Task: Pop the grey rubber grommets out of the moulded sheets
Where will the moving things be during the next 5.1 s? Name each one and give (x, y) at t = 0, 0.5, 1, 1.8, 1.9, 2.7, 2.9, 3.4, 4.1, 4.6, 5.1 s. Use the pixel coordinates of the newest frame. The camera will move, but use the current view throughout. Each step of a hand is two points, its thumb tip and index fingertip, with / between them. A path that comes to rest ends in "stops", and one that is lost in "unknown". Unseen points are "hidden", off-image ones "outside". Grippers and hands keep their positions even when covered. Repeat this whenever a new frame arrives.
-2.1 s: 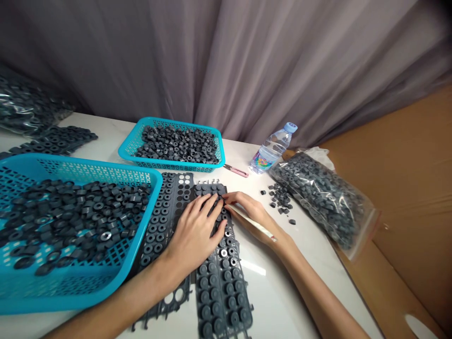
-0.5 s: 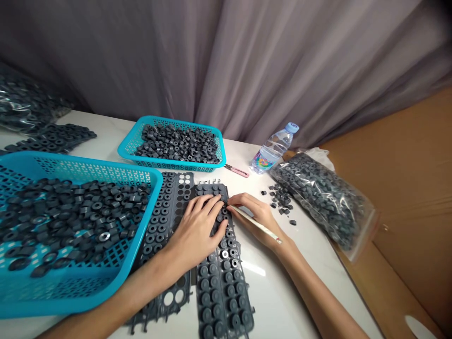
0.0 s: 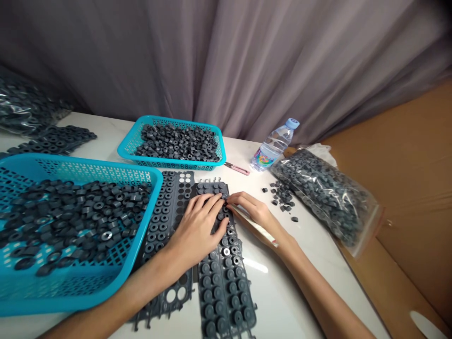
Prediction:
white pen-style craft knife: (254, 225) (252, 224) (254, 221) (276, 205) (271, 205) (251, 213) (249, 217) (249, 218) (253, 213) (252, 214) (250, 222)
right hand: (231, 208)/(226, 206) (231, 206)/(225, 205) (230, 205)/(223, 194) (258, 190)/(256, 189) (250, 193)/(248, 192) (230, 201)/(226, 198) (229, 200)/(224, 197) (228, 198)/(223, 191) (232, 201)/(228, 198) (231, 202)/(226, 199) (229, 199)/(224, 196)

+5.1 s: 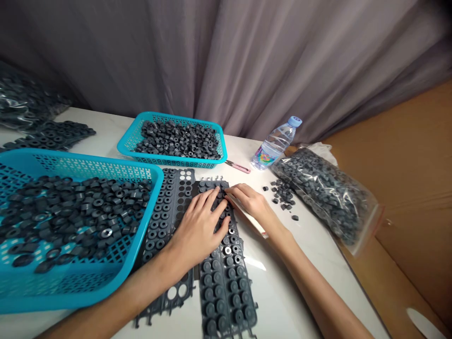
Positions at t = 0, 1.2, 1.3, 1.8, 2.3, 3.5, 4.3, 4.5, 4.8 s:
white pen-style craft knife: (251, 219) (253, 218) (252, 218) (251, 220) (256, 210) (252, 219) (255, 211) stops

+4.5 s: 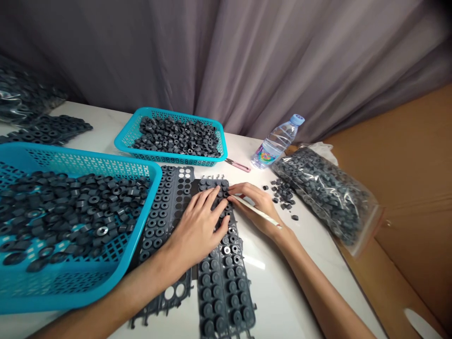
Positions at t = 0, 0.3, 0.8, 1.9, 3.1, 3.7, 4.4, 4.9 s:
left hand: (226, 215)/(228, 201) (225, 215)/(228, 201) (225, 216)/(228, 201) (226, 216)/(229, 199) (224, 216)/(227, 194) (225, 216)/(228, 195) (224, 214)/(226, 192) (224, 214)/(225, 192)
right hand: (234, 198)/(229, 195) (233, 198)/(228, 195) (231, 199)/(224, 194) (234, 200)/(231, 195) (246, 194)/(243, 192) (247, 193)/(242, 192) (240, 190)/(232, 182) (242, 188)/(244, 174)

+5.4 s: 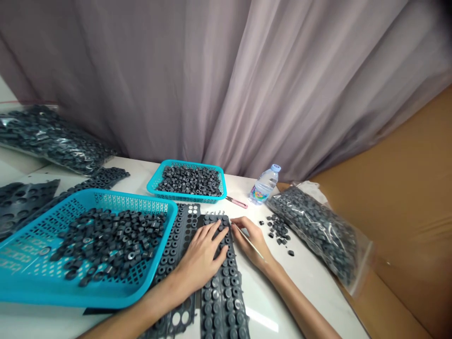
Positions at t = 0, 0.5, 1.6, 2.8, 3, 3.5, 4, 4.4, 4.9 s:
white pen-style craft knife: (248, 240) (250, 241) (251, 239) (232, 205) (230, 204) (228, 203) (225, 197) (221, 196) (248, 222)
grey moulded sheet full of grommets: (221, 275) (221, 275) (221, 275) (219, 262) (218, 257) (218, 253) stops
small blue basket of grommets: (188, 181) (188, 181) (188, 181) (188, 180) (187, 179) (187, 174) stops
left hand: (225, 245)/(229, 229) (226, 246)/(230, 230) (226, 246)/(231, 229) (212, 213)/(212, 207) (212, 209)/(211, 202) (211, 206)/(210, 191) (211, 205)/(214, 199) (214, 207)/(215, 201) (224, 228)/(220, 216)
right hand: (235, 227)/(231, 222) (233, 231)/(231, 229) (234, 228)/(230, 226) (227, 194)/(225, 188) (227, 192)/(223, 185) (221, 188)/(218, 183) (215, 188)/(219, 183) (210, 184)/(214, 183) (233, 211)/(232, 212)

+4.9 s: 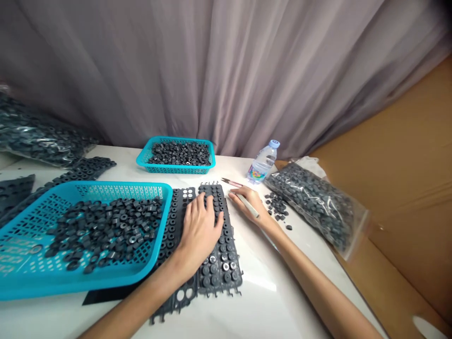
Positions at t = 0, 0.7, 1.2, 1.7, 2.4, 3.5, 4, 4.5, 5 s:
white pen-style craft knife: (245, 202) (227, 194) (266, 236) (262, 261) (258, 269) (261, 259) (260, 264) stops
grey moulded sheet full of grommets: (218, 235) (216, 222) stops
left hand: (221, 211)/(216, 200) (212, 242)/(212, 214) (224, 245)/(226, 225) (223, 243)/(225, 225) (219, 256)/(226, 240) (218, 254)/(227, 243) stops
right hand: (230, 193)/(229, 195) (220, 184)/(220, 186) (244, 220)/(241, 210) (235, 244)/(230, 243) (231, 245)/(228, 244) (233, 239)/(231, 240) (232, 245)/(230, 245) (231, 242)/(229, 240) (231, 245)/(230, 244)

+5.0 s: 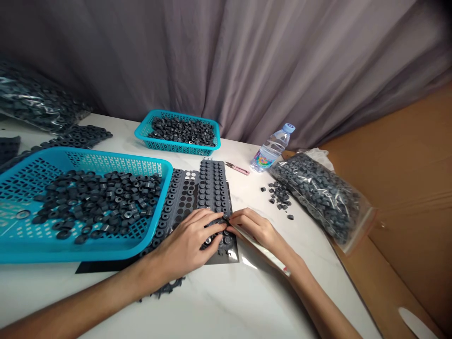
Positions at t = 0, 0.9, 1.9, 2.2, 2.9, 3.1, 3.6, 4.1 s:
white pen-style craft knife: (262, 249) (260, 252) (260, 251) (259, 250) (260, 253) (260, 254) (259, 255) (259, 260)

